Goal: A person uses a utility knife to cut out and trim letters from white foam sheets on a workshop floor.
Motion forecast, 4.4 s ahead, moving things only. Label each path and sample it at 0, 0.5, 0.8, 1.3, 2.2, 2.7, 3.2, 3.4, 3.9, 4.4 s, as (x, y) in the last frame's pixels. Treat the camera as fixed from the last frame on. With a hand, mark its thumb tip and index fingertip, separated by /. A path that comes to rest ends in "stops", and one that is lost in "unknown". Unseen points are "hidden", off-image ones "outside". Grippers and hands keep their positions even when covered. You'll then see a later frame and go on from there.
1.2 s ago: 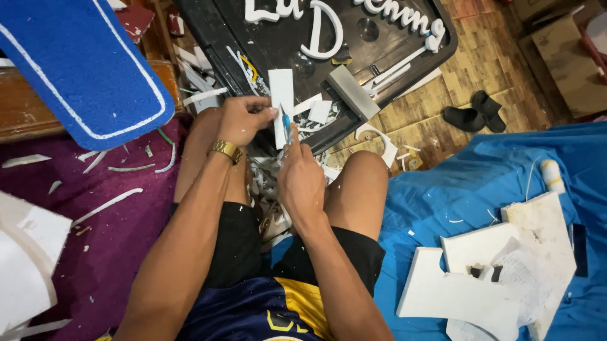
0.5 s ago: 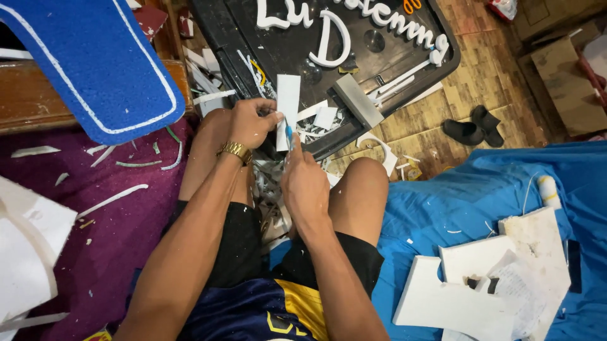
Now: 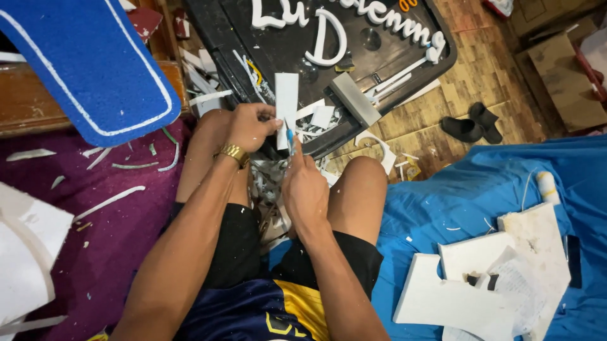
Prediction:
blue utility knife: (289, 135) (288, 141) (291, 136) (289, 138) (294, 144) (301, 138) (293, 134) (294, 131) (291, 128) (289, 128)
white foam strip: (286, 109) (284, 105) (285, 99) (286, 97) (283, 92) (263, 87) (262, 82) (257, 84) (253, 84) (249, 80)
left hand: (280, 124)/(275, 115) (281, 116)/(274, 110) (280, 122)/(275, 115) (281, 117)/(276, 112) (282, 113)/(275, 108) (272, 100)/(264, 99) (272, 101)/(265, 98) (275, 105)/(265, 99) (276, 107)/(266, 99) (274, 103)/(263, 95)
right hand: (295, 166)/(297, 135) (293, 169)/(296, 142) (295, 165)/(298, 138) (292, 163)/(295, 139) (297, 172)/(299, 144) (301, 162)/(306, 137) (295, 154)/(299, 131) (299, 152)/(301, 127) (295, 151)/(299, 126) (290, 146)/(295, 127)

